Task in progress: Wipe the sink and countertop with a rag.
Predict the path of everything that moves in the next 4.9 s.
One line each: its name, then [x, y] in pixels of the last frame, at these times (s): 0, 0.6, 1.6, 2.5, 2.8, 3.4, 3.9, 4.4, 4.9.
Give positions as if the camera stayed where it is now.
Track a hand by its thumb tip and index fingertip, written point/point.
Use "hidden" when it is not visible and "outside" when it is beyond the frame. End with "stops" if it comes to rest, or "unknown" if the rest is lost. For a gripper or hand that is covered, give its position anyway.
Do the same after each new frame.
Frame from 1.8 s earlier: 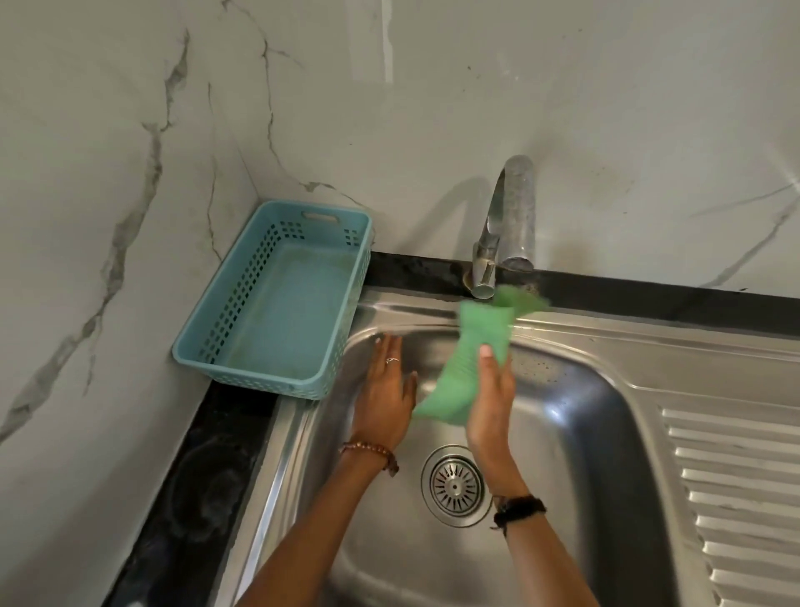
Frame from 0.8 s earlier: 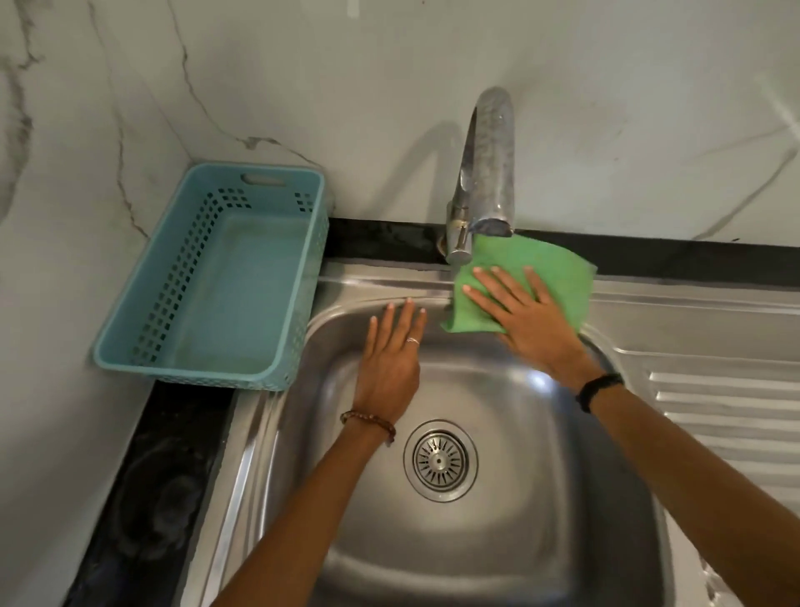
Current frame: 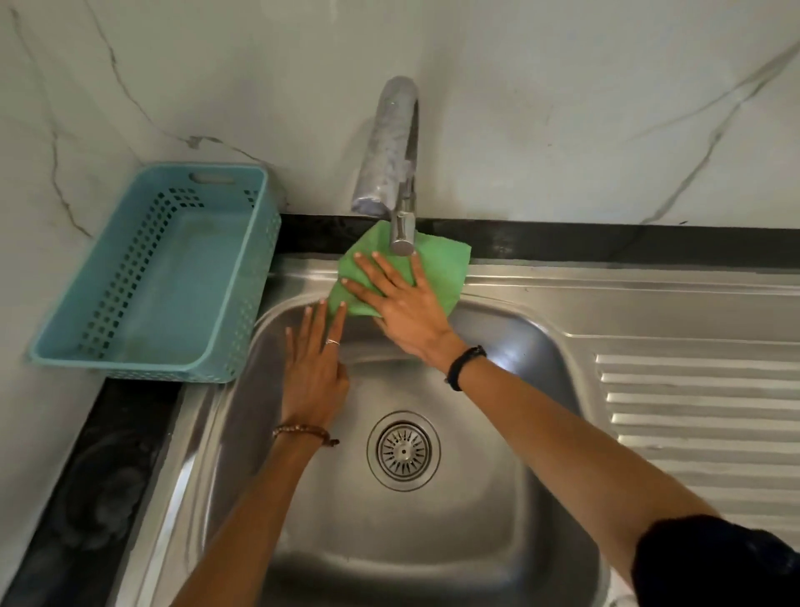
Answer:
green cleaning cloth: [402, 274] [573, 294] [627, 314] [774, 344] outside outside outside outside outside
left hand: [329, 364]/[336, 300] [475, 349]/[463, 304] [569, 349]/[564, 309] [770, 430]/[721, 348] outside/[742, 346] outside/[741, 352] outside outside outside/[763, 467]
right hand: [377, 313]/[350, 276] [530, 318]/[525, 280] [579, 328]/[576, 287] [720, 349]/[718, 308] outside outside outside outside outside

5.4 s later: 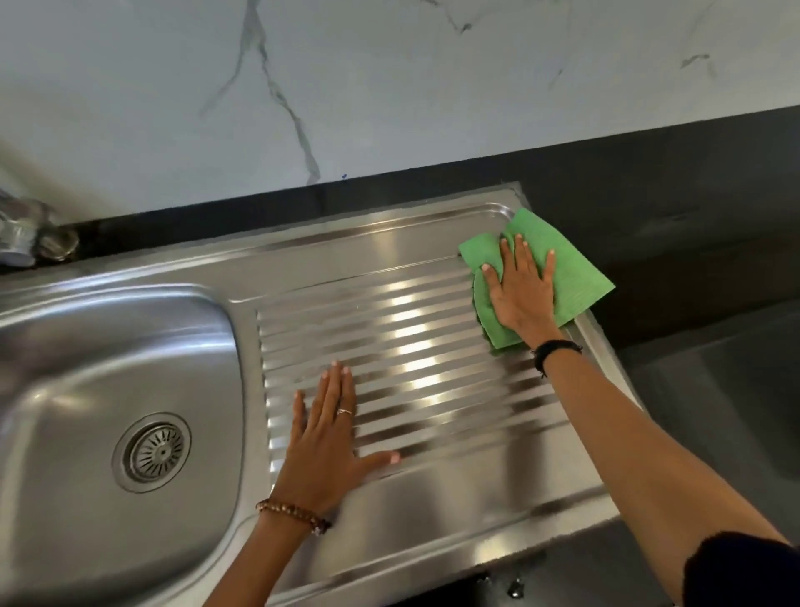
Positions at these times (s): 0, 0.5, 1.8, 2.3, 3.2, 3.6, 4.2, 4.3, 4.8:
green cleaning cloth: [534, 277] [421, 294] [253, 358] [352, 336] [556, 349] [428, 368] [293, 401] [285, 417] [394, 412]
left hand: [399, 455]/[342, 365] [349, 448]/[249, 394] [305, 487]/[258, 430] [364, 501]/[316, 447] [432, 519]/[356, 440] [326, 526]/[248, 483] [309, 540]/[249, 492] [312, 546]/[248, 502] [391, 533]/[346, 478]
right hand: [488, 265]/[509, 239] [374, 283]/[408, 255] [204, 383]/[209, 333] [306, 346]/[314, 300] [518, 348]/[528, 309] [371, 370]/[391, 329] [234, 431]/[244, 379] [228, 452]/[232, 402] [354, 433]/[341, 389]

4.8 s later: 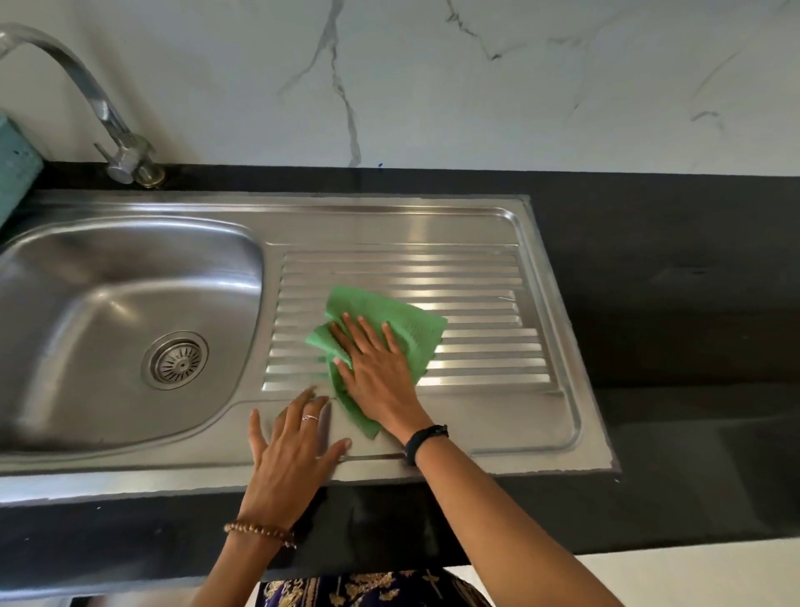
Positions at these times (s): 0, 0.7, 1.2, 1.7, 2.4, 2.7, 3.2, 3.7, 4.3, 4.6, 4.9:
green cleaning cloth: [375, 350] [530, 359] [532, 362] [389, 352] [265, 356] [260, 380] [472, 379] [551, 400] [450, 419] [334, 420] [176, 427]
left hand: [349, 433]/[324, 388] [359, 432]/[340, 392] [338, 431]/[331, 388] [264, 437]/[234, 391] [234, 451]/[213, 407] [230, 460]/[229, 433] [328, 471]/[322, 420] [339, 471]/[333, 418] [260, 471]/[261, 425] [201, 480]/[201, 432] [117, 484]/[111, 432]
right hand: [339, 357]/[337, 322] [502, 355]/[511, 327] [495, 356]/[510, 324] [341, 357]/[349, 318] [210, 376]/[226, 346] [215, 414]/[217, 371] [435, 399]/[435, 356] [534, 427]/[524, 385] [428, 466]/[413, 417] [309, 486]/[290, 442] [147, 494]/[130, 449]

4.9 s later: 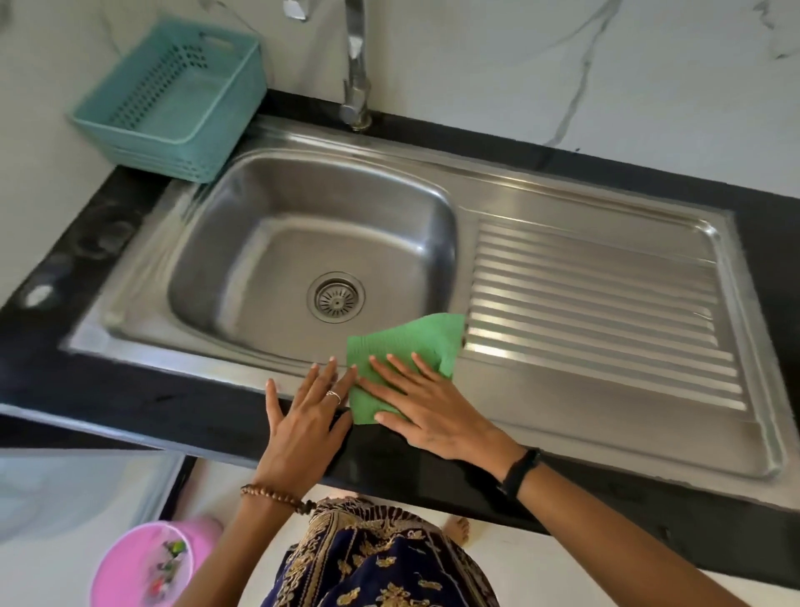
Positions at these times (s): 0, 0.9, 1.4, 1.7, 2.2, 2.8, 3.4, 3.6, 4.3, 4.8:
green cleaning cloth: [401, 363] [377, 371] [224, 353] [172, 298] [186, 219] [194, 240] [234, 200] [240, 202] [277, 185] [264, 199]
left hand: [350, 400]/[349, 353] [279, 380]/[266, 332] [172, 337]/[179, 300] [103, 288]/[112, 255] [164, 233]/[155, 192] [185, 217]/[190, 190] [205, 216]/[203, 209] [194, 210]/[204, 201] [186, 221]/[202, 211] [186, 219]/[180, 169]
right hand: [376, 415]/[360, 372] [371, 418]/[338, 391] [205, 379]/[176, 346] [114, 330]/[119, 299] [141, 243]/[161, 207] [180, 228]/[188, 221] [242, 173]/[273, 172] [240, 182]/[265, 192] [302, 174]/[281, 162] [261, 188]/[239, 183]

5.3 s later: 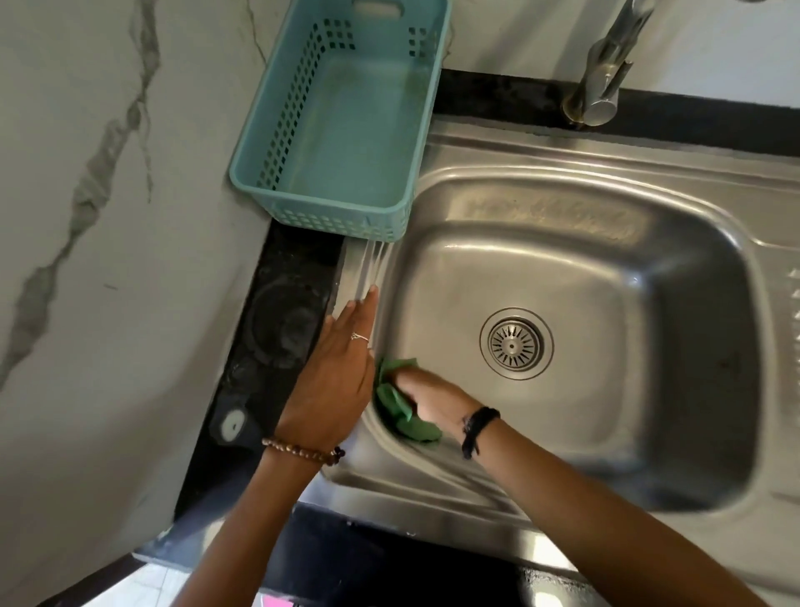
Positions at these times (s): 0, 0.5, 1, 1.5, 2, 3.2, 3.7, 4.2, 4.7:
green cleaning cloth: [402, 402] [408, 421] [492, 473] [670, 470] [690, 279] [441, 206] [647, 241] [670, 447] [526, 458]
left hand: [363, 345]/[361, 290] [374, 423]/[370, 366] [443, 469]/[412, 396] [560, 487]/[538, 415] [613, 520]/[566, 434] [723, 455]/[715, 404] [537, 463]/[513, 407] [509, 465]/[492, 420] [488, 464]/[472, 421]
right hand: [392, 380]/[387, 388] [418, 415]/[416, 418] [480, 458]/[473, 464] [662, 490]/[666, 487] [695, 306]/[706, 300] [487, 210]/[451, 216] [671, 275]/[649, 258] [672, 462]/[666, 462] [524, 423]/[523, 442]

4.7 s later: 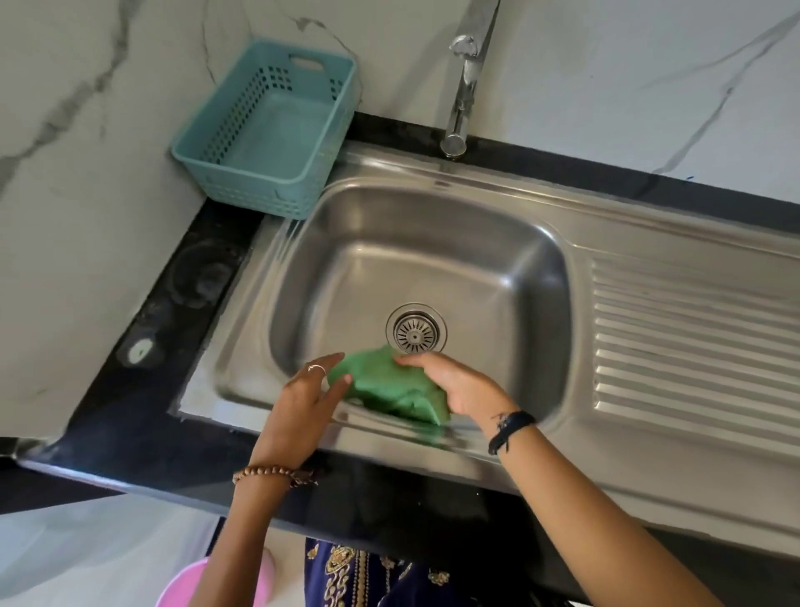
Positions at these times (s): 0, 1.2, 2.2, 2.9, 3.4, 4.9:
green cleaning cloth: [389, 384] [429, 248] [411, 261] [406, 290] [407, 287] [283, 147]
left hand: [350, 375]/[346, 350] [353, 247]/[343, 228] [369, 255]/[367, 204] [381, 297]/[392, 270] [358, 283]/[354, 262] [252, 159]/[265, 152]
right hand: [393, 362]/[392, 379] [484, 289]/[477, 254] [492, 263]/[484, 224] [407, 287]/[390, 289] [418, 276]/[407, 270] [284, 155]/[296, 131]

